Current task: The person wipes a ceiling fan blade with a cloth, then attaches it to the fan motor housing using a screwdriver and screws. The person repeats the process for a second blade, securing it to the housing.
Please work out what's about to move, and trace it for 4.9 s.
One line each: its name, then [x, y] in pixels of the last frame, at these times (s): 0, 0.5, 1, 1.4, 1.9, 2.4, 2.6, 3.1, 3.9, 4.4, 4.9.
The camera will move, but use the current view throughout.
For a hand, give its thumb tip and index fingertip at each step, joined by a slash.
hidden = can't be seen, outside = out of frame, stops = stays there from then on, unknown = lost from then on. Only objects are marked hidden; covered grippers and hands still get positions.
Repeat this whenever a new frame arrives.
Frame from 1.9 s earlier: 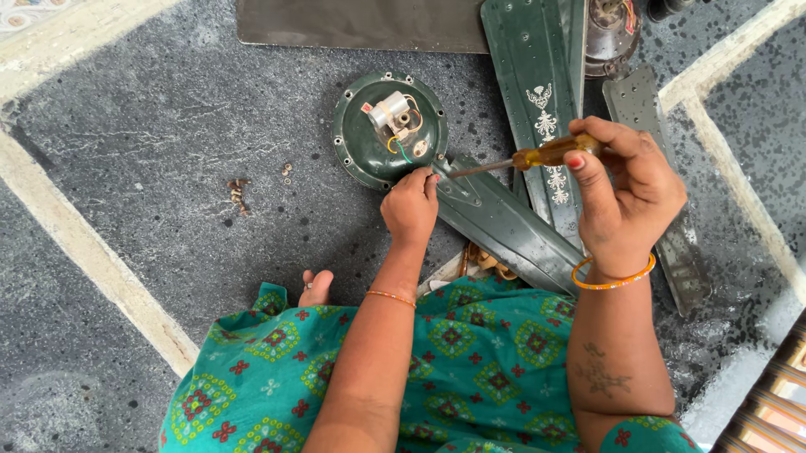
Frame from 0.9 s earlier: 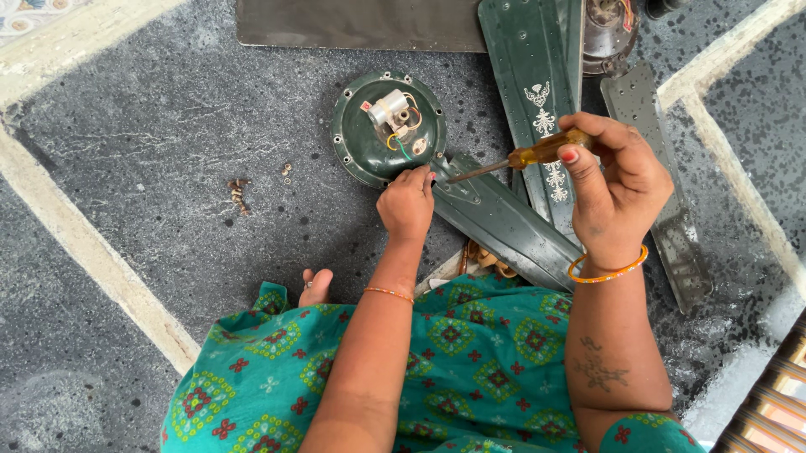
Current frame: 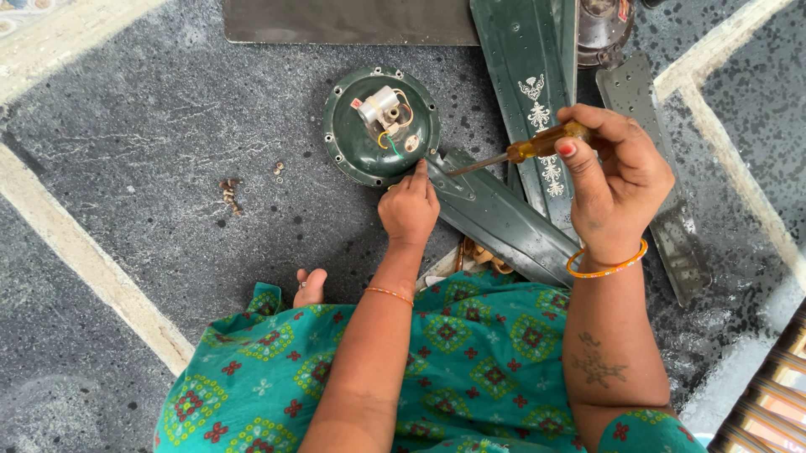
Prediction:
yellow-handled screwdriver: [519, 152] [520, 157] [449, 176] [351, 196] [362, 191] stops
left hand: [425, 179]/[422, 162] [417, 172]/[418, 155] [451, 185]/[447, 180] [361, 188]/[378, 187] [382, 178]/[383, 181] stops
right hand: [561, 138]/[574, 121] [567, 134]/[581, 111] [471, 161]/[482, 125] [426, 178]/[432, 163] [420, 167]/[420, 163] [417, 172]/[419, 165] [416, 172]/[418, 165] [413, 176]/[418, 163] [411, 174]/[415, 168] [415, 177]/[414, 167] [415, 174]/[421, 170]

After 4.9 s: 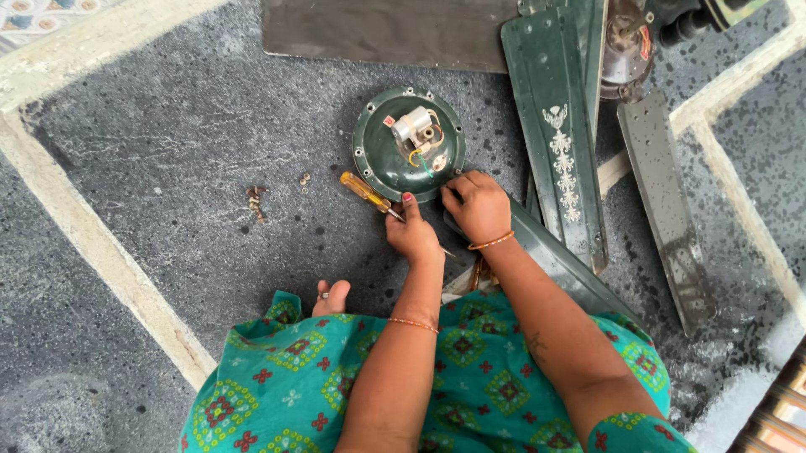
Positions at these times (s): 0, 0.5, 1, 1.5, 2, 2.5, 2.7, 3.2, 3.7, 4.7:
yellow-handled screwdriver: [383, 205] [383, 202] [380, 202] [412, 194] [509, 236] [543, 182] [543, 178] [532, 176] [522, 178] [507, 177]
plain green fan blade: [544, 254] [544, 254] [544, 254] [544, 254] [544, 254] [529, 239] [525, 240] [524, 242] [523, 236] [514, 237]
left hand: [406, 194]/[407, 198] [406, 193]/[405, 199] [403, 191]/[404, 198] [441, 209]/[439, 209] [510, 259]/[493, 238] [459, 206]/[445, 193] [464, 204]/[454, 191] [439, 193]/[456, 188] [430, 189]/[459, 184] [416, 189]/[450, 185]
right hand: [445, 189]/[451, 186] [445, 188]/[449, 183] [437, 189]/[456, 187] [455, 199]/[474, 152] [523, 234]/[541, 191] [561, 180]/[607, 148] [558, 177]/[601, 142] [545, 171]/[586, 135] [550, 168]/[566, 136] [525, 181]/[538, 155]

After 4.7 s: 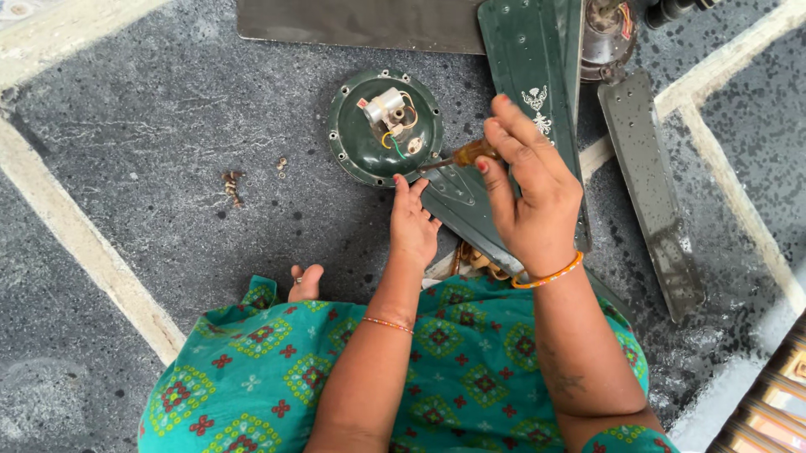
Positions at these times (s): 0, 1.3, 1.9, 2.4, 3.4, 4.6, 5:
right hand: [485, 161]/[493, 132] [491, 172]/[503, 149] [494, 175]/[511, 149] [481, 154]/[507, 139] [474, 161]/[501, 146] [492, 167]/[486, 148] [507, 158]/[506, 136]

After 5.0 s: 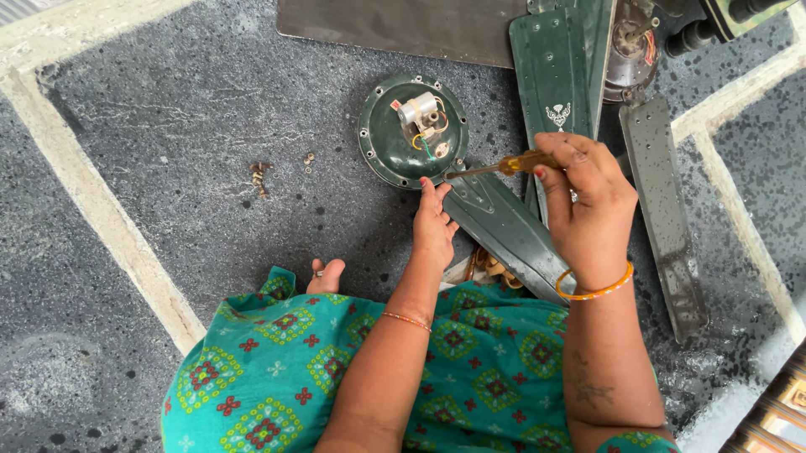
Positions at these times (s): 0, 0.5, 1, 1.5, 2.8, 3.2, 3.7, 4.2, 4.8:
yellow-handled screwdriver: [509, 165] [502, 168] [500, 162] [498, 165] [515, 150] [516, 153] [525, 161] [509, 155] [501, 159]
plain green fan blade: [524, 239] [522, 238] [511, 235] [516, 236] [516, 238] [506, 231] [491, 232] [501, 237] [497, 237]
right hand: [541, 161]/[543, 140] [510, 170]/[538, 141] [525, 162]/[534, 122] [499, 167]/[535, 143] [535, 158]/[536, 136] [517, 156]/[538, 135] [528, 167]/[549, 132] [522, 168]/[524, 128] [507, 165]/[520, 140]

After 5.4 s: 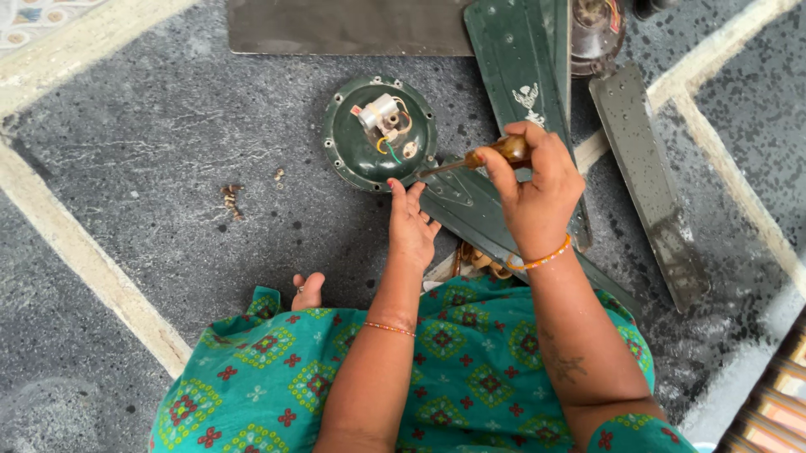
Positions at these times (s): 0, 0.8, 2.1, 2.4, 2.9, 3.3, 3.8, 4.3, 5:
yellow-handled screwdriver: [476, 159] [474, 162] [469, 154] [473, 156] [469, 172] [457, 167] [457, 165] [442, 165] [435, 179]
plain green fan blade: [496, 225] [489, 226] [495, 217] [496, 219] [497, 222] [490, 222] [482, 220] [466, 216] [447, 215]
right hand: [478, 148]/[512, 129] [488, 149]/[517, 141] [468, 158]/[491, 135] [471, 164]/[496, 136] [471, 191]/[477, 146] [459, 180]/[461, 155] [455, 170]/[469, 151] [446, 171]/[462, 131] [442, 183]/[451, 162]

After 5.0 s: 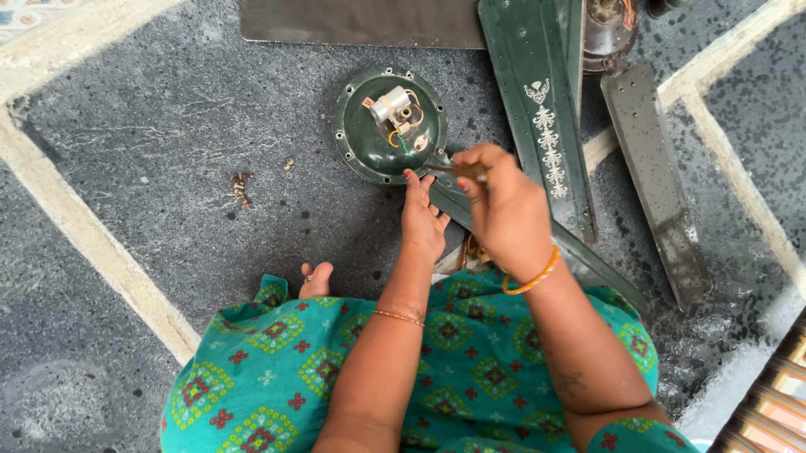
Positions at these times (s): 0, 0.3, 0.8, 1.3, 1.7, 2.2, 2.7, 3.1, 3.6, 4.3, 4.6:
yellow-handled screwdriver: [458, 170] [472, 170] [528, 182] [540, 232] [557, 230] [564, 214] [582, 200] [564, 192] [530, 170] [541, 159] [506, 176]
round green fan motor housing: [390, 126] [390, 126] [390, 126] [423, 125] [427, 127] [421, 127] [411, 128] [401, 122] [388, 125] [385, 118] [383, 116]
plain green fan blade: [471, 206] [489, 222] [546, 235] [546, 235] [661, 266] [641, 253] [652, 202] [654, 142] [674, 55] [640, 31] [642, 25]
left hand: [405, 173]/[435, 174] [409, 177]/[436, 178] [383, 182]/[408, 185] [442, 135]/[414, 110] [440, 127]/[436, 91] [429, 144]/[422, 115] [420, 142]/[405, 114] [416, 134]/[394, 112] [403, 138]/[375, 127] [401, 119]/[368, 96] [388, 100]/[386, 97]
right hand: [465, 174]/[477, 154] [481, 169]/[494, 145] [553, 171]/[572, 136] [538, 222]/[555, 195] [546, 225]/[566, 198] [566, 202]/[587, 179] [587, 186]/[612, 165] [572, 177]/[591, 151] [525, 167]/[531, 142] [538, 152]/[544, 127] [499, 177]/[510, 138]

